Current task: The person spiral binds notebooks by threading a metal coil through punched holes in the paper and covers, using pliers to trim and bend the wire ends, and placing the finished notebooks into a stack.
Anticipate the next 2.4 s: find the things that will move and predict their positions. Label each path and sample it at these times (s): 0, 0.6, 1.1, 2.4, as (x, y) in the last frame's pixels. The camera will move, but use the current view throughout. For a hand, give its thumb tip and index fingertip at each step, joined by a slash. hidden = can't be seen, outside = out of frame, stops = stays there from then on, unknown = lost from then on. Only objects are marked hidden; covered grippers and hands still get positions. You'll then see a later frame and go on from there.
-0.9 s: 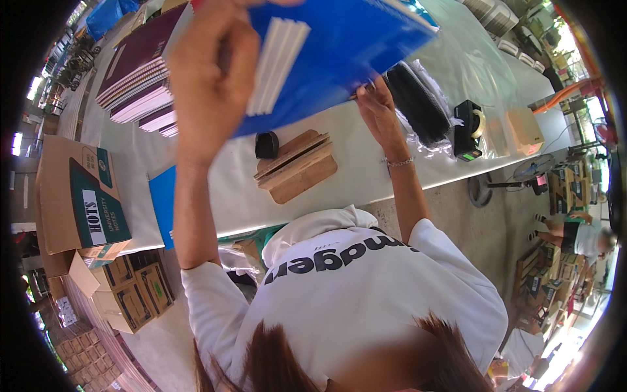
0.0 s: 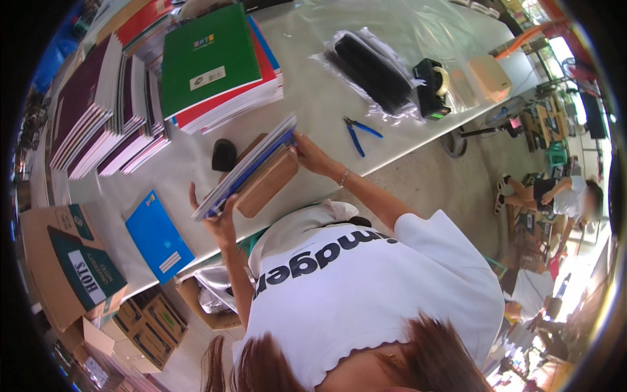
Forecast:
blue-covered notebook with punched pages: (247, 167) (232, 178) (224, 181) (218, 187)
black spiral binding coil: hidden hidden (384, 67) (317, 136)
left hand: (237, 196)/(195, 184) (216, 204)/(191, 185) (163, 209)/(160, 197) (274, 157)/(259, 156)
right hand: (290, 149)/(287, 134) (378, 107)/(382, 100) (394, 90)/(397, 89) (284, 153)/(278, 145)

